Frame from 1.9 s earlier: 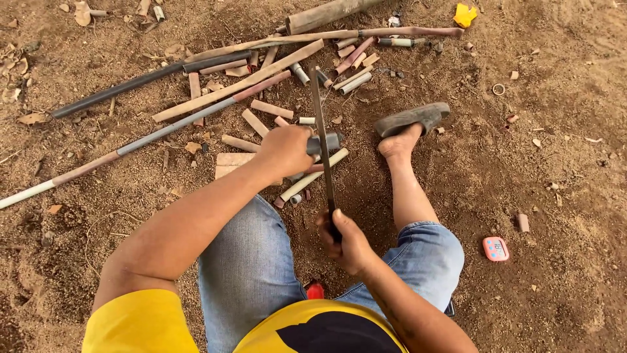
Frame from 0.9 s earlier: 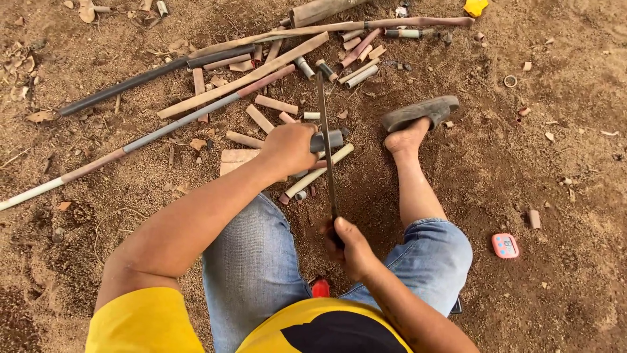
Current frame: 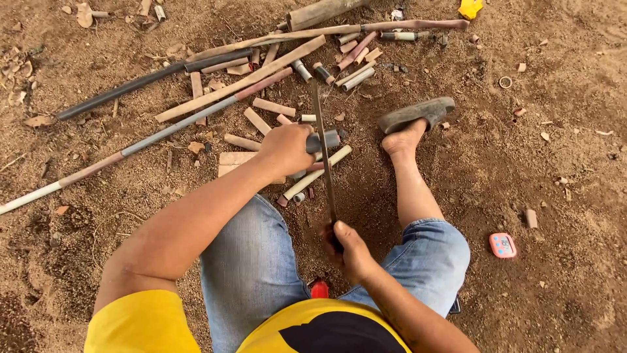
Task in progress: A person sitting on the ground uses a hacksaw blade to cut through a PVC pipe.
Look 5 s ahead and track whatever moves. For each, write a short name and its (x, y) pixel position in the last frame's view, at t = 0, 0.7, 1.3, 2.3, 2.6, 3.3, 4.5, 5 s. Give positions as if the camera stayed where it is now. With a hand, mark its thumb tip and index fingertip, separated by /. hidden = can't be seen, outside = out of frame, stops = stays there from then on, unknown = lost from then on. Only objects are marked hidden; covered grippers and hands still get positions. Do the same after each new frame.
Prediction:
hacksaw with black handle: (325, 165) (326, 151) (327, 154) (308, 141) (299, 130) (307, 148) (333, 147) (328, 146)
short gray PVC pipe with fitting: (318, 142) (319, 132) (315, 129) (297, 136) (285, 124) (299, 138) (327, 150) (323, 151)
left hand: (304, 156)/(307, 146) (308, 149)/(309, 137) (308, 144)/(303, 128) (289, 146)/(284, 137) (281, 138)/(275, 128) (288, 150)/(286, 144) (311, 161)/(312, 152) (315, 166)/(309, 152)
right hand: (339, 222)/(319, 234) (342, 213)/(320, 225) (345, 216)/(324, 228) (333, 199)/(313, 215) (331, 208)/(311, 224) (326, 207)/(310, 217) (346, 208)/(327, 222) (344, 213)/(321, 227)

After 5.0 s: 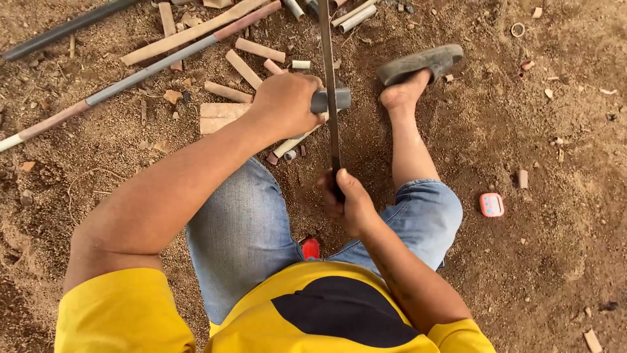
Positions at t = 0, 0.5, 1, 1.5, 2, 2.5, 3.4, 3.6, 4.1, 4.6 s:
hacksaw with black handle: (331, 94) (325, 94) (323, 103) (324, 112) (329, 104) (329, 86) (329, 97) (321, 99) (322, 122) (323, 112)
short gray PVC pipe with fitting: (325, 100) (319, 95) (316, 91) (316, 92) (322, 100) (324, 98) (325, 102) (315, 87) (313, 95) (316, 97)
left hand: (315, 117)/(309, 101) (306, 108)/(307, 96) (301, 107)/(305, 94) (302, 106)/(305, 92) (307, 111)/(311, 100) (309, 112)/(313, 94) (309, 117)/(308, 103) (304, 101)/(303, 89) (296, 106)/(299, 91) (298, 109)/(302, 96)
right hand: (344, 171)/(319, 184) (340, 174)/(314, 187) (339, 183)/(318, 194) (340, 185)/(317, 196) (346, 178)/(323, 188) (347, 169)/(322, 179) (345, 172)/(320, 182) (338, 180)/(315, 191) (337, 192)/(315, 201) (339, 180)/(317, 191)

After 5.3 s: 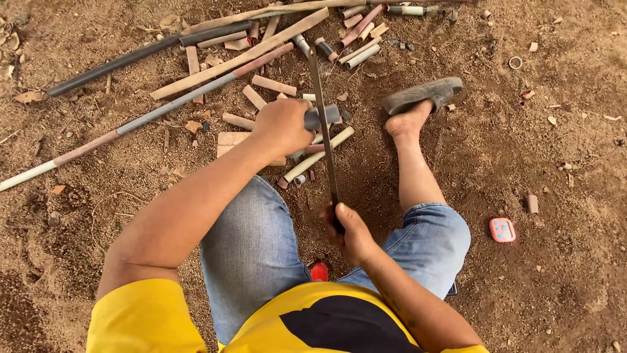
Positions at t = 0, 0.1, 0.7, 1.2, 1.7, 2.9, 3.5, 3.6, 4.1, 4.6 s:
hacksaw with black handle: (326, 140) (326, 148) (323, 132) (298, 115) (295, 112) (303, 117) (319, 138) (326, 123) (336, 135) (328, 144)
short gray PVC pipe with fitting: (317, 118) (318, 122) (319, 132) (283, 105) (279, 96) (293, 111) (315, 133) (325, 137) (332, 133) (321, 130)
left hand: (305, 135)/(305, 119) (302, 137)/(305, 123) (321, 153)/(306, 134) (284, 122)/(272, 107) (277, 111)/(270, 101) (285, 125)/(281, 114) (308, 141)/(307, 123) (310, 149)/(312, 133) (316, 146)/(319, 133) (310, 143)/(311, 129)
right hand: (342, 205)/(319, 216) (342, 208)/(321, 217) (340, 198)/(318, 208) (324, 188)/(305, 202) (327, 193)/(308, 208) (329, 187)/(308, 202) (338, 207)/(319, 220) (345, 199)/(324, 209) (350, 197)/(328, 208) (342, 207)/(320, 218)

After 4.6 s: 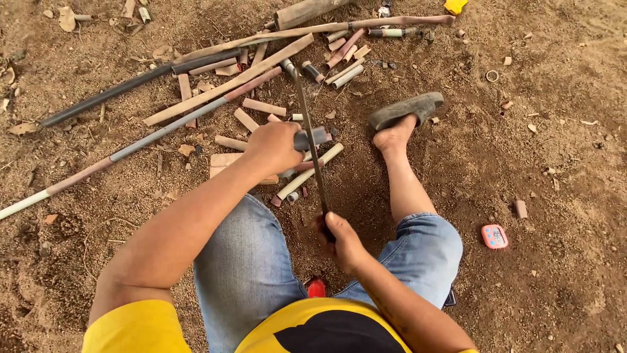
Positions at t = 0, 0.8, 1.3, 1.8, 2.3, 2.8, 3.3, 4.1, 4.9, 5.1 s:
hacksaw with black handle: (313, 154) (316, 144) (314, 152) (316, 146) (318, 135) (318, 136) (313, 144) (319, 137) (321, 135) (318, 148)
short gray PVC pipe with fitting: (306, 140) (311, 140) (308, 140) (310, 143) (314, 147) (314, 144) (307, 138) (315, 143) (317, 146) (311, 137)
right hand: (330, 214)/(311, 226) (333, 206)/(313, 219) (330, 211)/(311, 223) (332, 204)/(313, 220) (334, 195)/(313, 208) (333, 198)/(312, 210) (330, 204)/(311, 216) (335, 199)/(314, 212) (336, 198)/(315, 210) (333, 210)/(313, 223)

